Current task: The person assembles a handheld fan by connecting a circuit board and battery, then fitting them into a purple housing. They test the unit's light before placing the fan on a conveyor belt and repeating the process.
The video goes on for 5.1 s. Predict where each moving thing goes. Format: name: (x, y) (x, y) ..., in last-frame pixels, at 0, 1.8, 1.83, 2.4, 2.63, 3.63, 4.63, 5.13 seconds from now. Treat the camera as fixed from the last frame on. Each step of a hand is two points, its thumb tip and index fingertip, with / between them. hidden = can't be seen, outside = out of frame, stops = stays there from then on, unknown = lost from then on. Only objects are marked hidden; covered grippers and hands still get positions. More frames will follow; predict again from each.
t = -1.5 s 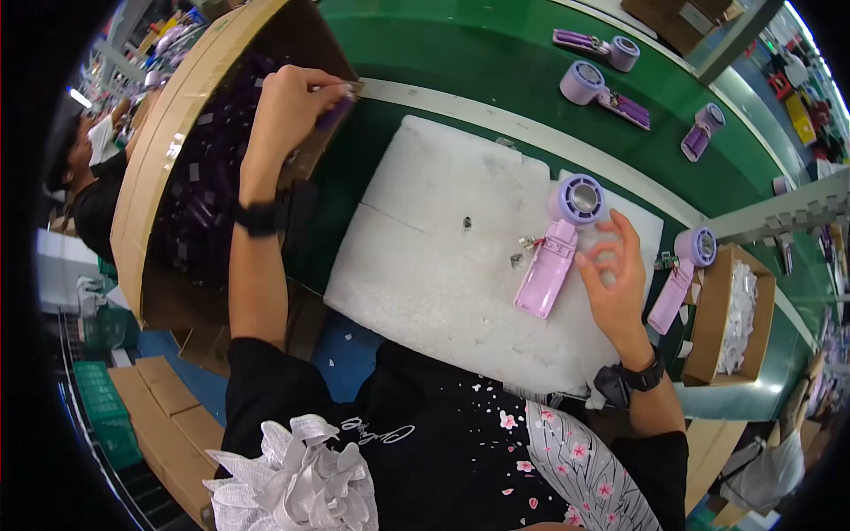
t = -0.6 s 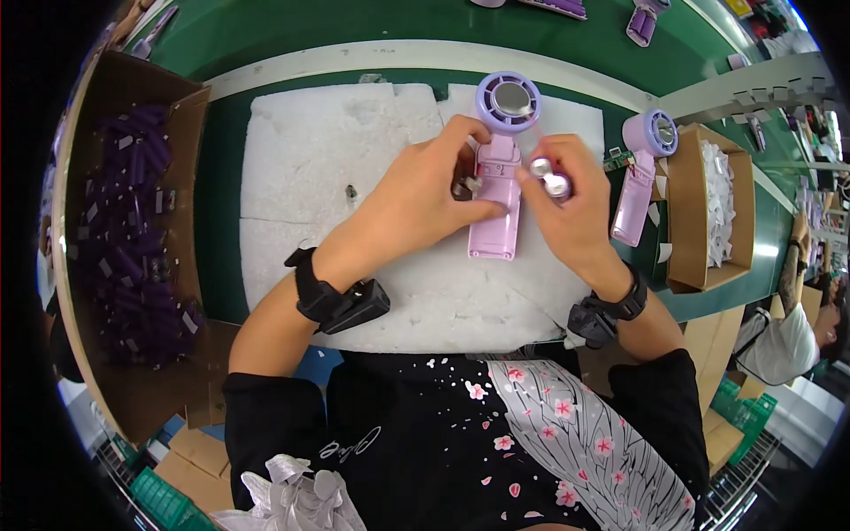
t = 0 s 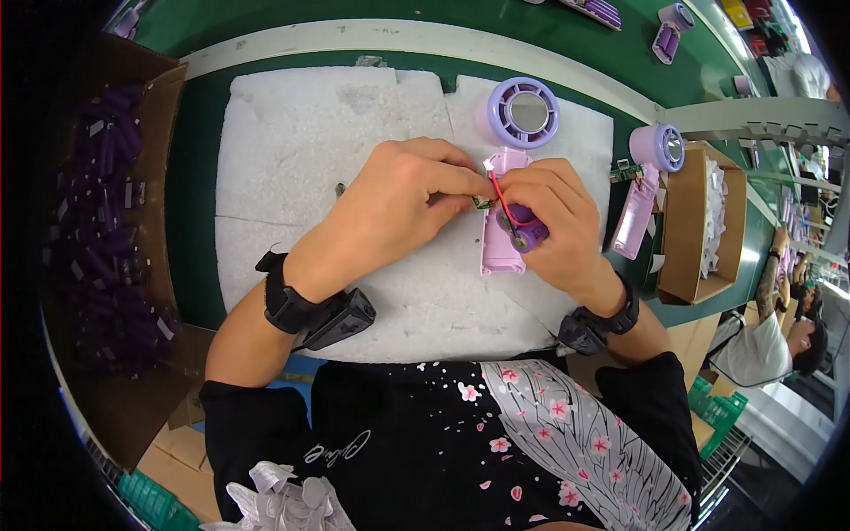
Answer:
purple battery pack with wires: (523, 227) (558, 220) (558, 220) (559, 218) (561, 216) (550, 210) (564, 200) (562, 211)
small green circuit board: (482, 202) (466, 180) (467, 180) (478, 177) (479, 179) (510, 180) (508, 173) (503, 188)
left hand: (464, 201)/(487, 187) (470, 215)/(483, 188) (468, 214)/(483, 185) (468, 212)/(485, 170) (463, 205)/(489, 167) (466, 195)/(487, 171) (482, 202)/(500, 161) (474, 206)/(498, 170)
right hand: (506, 209)/(510, 193) (509, 219)/(507, 208) (509, 220)/(508, 208) (509, 216)/(512, 208) (511, 214)/(516, 208) (505, 197)/(513, 158) (518, 185)/(528, 163) (515, 199)/(523, 179)

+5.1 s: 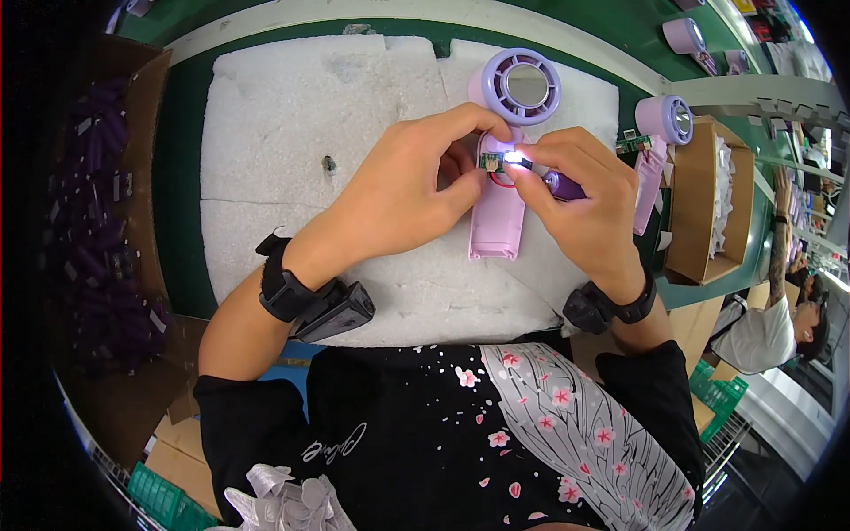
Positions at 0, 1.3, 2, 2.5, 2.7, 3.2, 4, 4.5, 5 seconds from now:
purple battery pack with wires: (564, 186) (521, 175) (502, 157) (518, 162) (506, 157) (500, 152) (521, 159) (530, 153) (514, 168)
small green circuit board: (502, 162) (472, 149) (447, 137) (469, 137) (454, 136) (445, 129) (464, 136) (466, 140) (450, 122)
white adhesive backing paper: hidden hidden (544, 153) (543, 174) (533, 165) (540, 157) (540, 167) (562, 145) (653, 37)
left hand: (472, 181)/(497, 142) (452, 167)/(487, 142) (415, 158)/(453, 133) (442, 153)/(478, 132) (432, 151)/(469, 131) (423, 149)/(461, 125) (434, 154)/(469, 131) (438, 155)/(472, 137) (425, 140)/(455, 112)
right hand: (515, 173)/(523, 151) (541, 197)/(539, 174) (508, 191)/(516, 185) (541, 175)/(542, 168) (534, 174)/(537, 168) (525, 170)/(530, 163) (552, 173)/(560, 164) (569, 143)/(574, 144) (499, 194)/(491, 139)

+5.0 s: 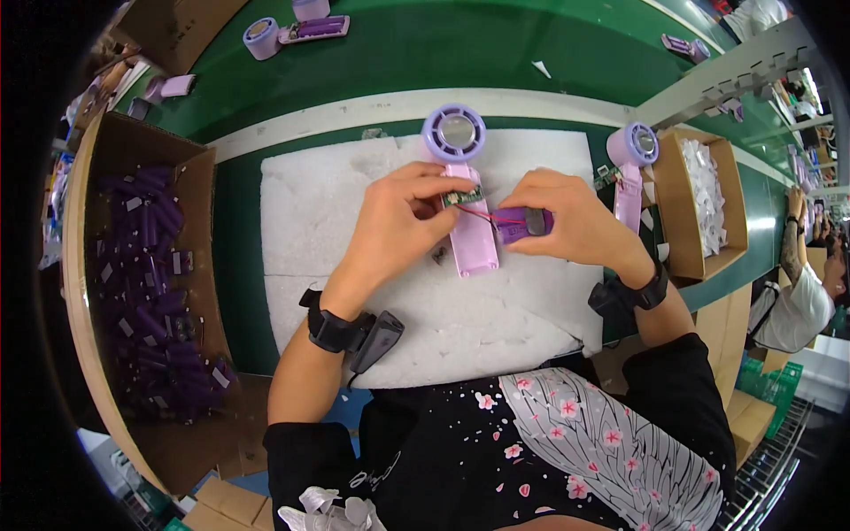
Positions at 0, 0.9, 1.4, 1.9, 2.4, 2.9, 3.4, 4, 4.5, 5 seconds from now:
purple battery pack with wires: (523, 224) (508, 261) (485, 253) (488, 250) (486, 246) (487, 244) (490, 247) (492, 241) stops
small green circuit board: (464, 196) (475, 203) (480, 206) (483, 206) (484, 202) (479, 206) (486, 208) (485, 199) stops
left hand: (446, 214)/(465, 187) (454, 225)/(468, 194) (457, 222)/(477, 196) (458, 223)/(475, 197) (462, 219)/(477, 193) (461, 220)/(476, 194) (472, 226)/(484, 195) (483, 240)/(489, 188) (480, 239)/(492, 185) (492, 239)/(494, 184)
right hand: (516, 249)/(499, 204) (530, 306)/(492, 228) (505, 297)/(486, 241) (509, 296)/(496, 256) (509, 285)/(504, 254) (508, 279)/(525, 252) (513, 286)/(542, 256) (514, 274)/(538, 251) (517, 274)/(545, 242) (513, 277)/(540, 246)

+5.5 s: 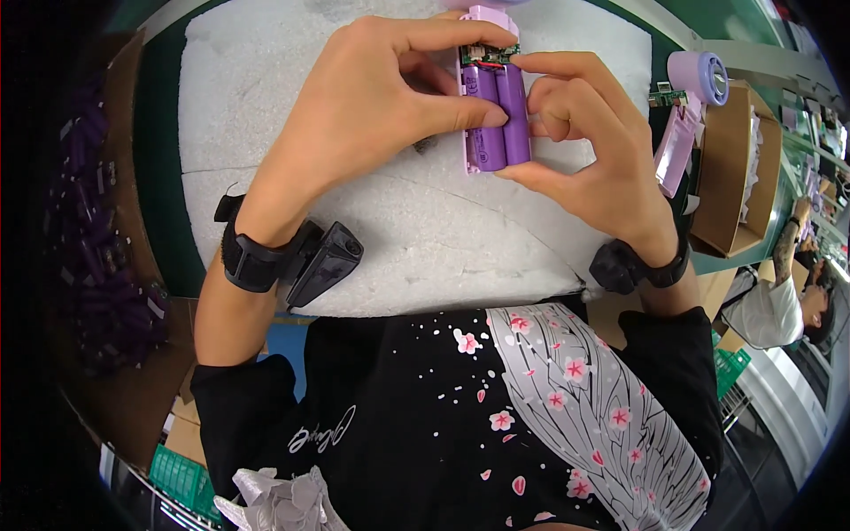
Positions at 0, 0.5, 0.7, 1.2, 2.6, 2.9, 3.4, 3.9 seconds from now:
purple handheld fan housing: (490, 42) (493, 57) (500, 65) (469, 61) hidden hidden hidden hidden
purple handheld fan housing: (685, 119) (685, 119) (685, 119) (685, 119) (685, 119) (673, 113) (545, 97) (535, 84)
purple battery pack with wires: (497, 118) (492, 133) (498, 142) (472, 133) outside stops
small green circuit board: (489, 56) (485, 70) (494, 78) (480, 76) hidden hidden hidden hidden
small green circuit board: (667, 96) (667, 96) (667, 96) (667, 96) hidden hidden (513, 78) (466, 99)
left hand: (481, 120)/(501, 48) (488, 127)/(500, 58) (469, 128)/(495, 63) (479, 126)/(503, 60) (443, 48)/outside (450, 33)/(457, 2) (146, 106)/(150, 74) (124, 161)/(111, 129)
right hand: (510, 168)/(540, 125) (510, 136)/(517, 73) (511, 121)/(523, 58) (498, 98)/(510, 56) outside (674, 66)/(703, 39) (578, 33)/outside (575, 72)/(566, 51)

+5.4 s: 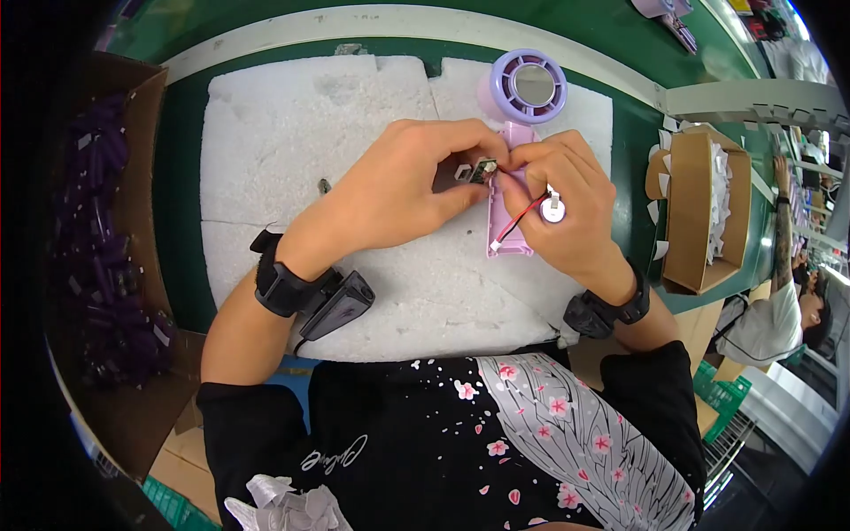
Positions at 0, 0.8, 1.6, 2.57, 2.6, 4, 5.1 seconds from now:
purple battery pack with wires: (551, 208) (541, 215) (557, 199) (545, 187) (545, 188) (546, 185) (564, 202)
small green circuit board: (478, 171) (487, 155) (470, 159) (463, 149) (463, 149) (506, 160) (512, 169)
left hand: (475, 193)/(490, 165) (457, 190)/(488, 183) (480, 196)/(486, 174) (459, 181)/(485, 131) (458, 182)/(483, 131) (462, 170)/(485, 144) (479, 178)/(502, 148)
right hand: (506, 180)/(537, 193) (510, 190)/(526, 197) (508, 179)/(521, 171) (494, 187)/(491, 173) (494, 186)/(491, 172) (500, 174)/(510, 137) (521, 176)/(526, 153)

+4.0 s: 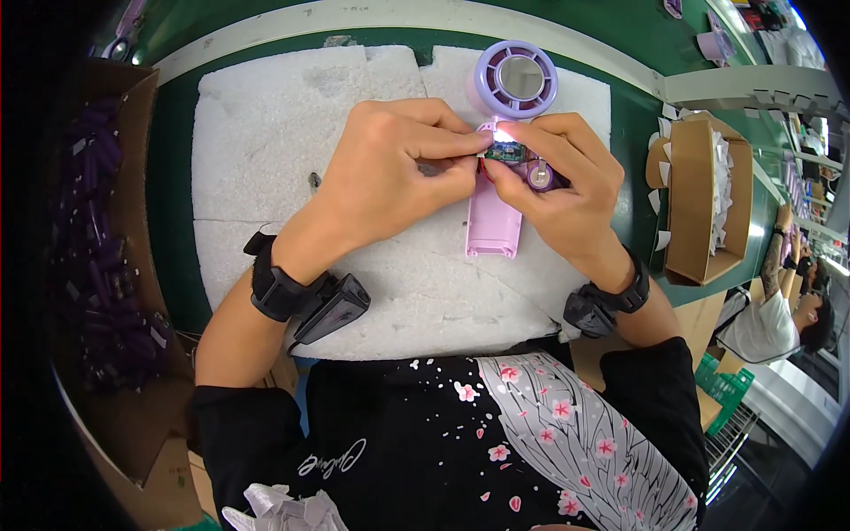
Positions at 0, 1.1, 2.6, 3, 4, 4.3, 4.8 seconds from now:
purple battery pack with wires: (545, 175) (563, 193) (519, 162) stops
small green circuit board: (503, 150) (509, 159) (465, 128) (469, 127) stops
left hand: (458, 161)/(481, 134) (476, 169)/(499, 138) (432, 146)/(466, 125) (447, 147)/(480, 123) (457, 150)/(492, 125) (460, 152)/(494, 128) (448, 148)/(487, 125)
right hand: (497, 165)/(507, 126) (519, 166)/(523, 143) (539, 182)/(540, 173) (551, 178)/(552, 169) (551, 179)/(553, 175) (559, 183)/(557, 175) (546, 181)/(549, 178)

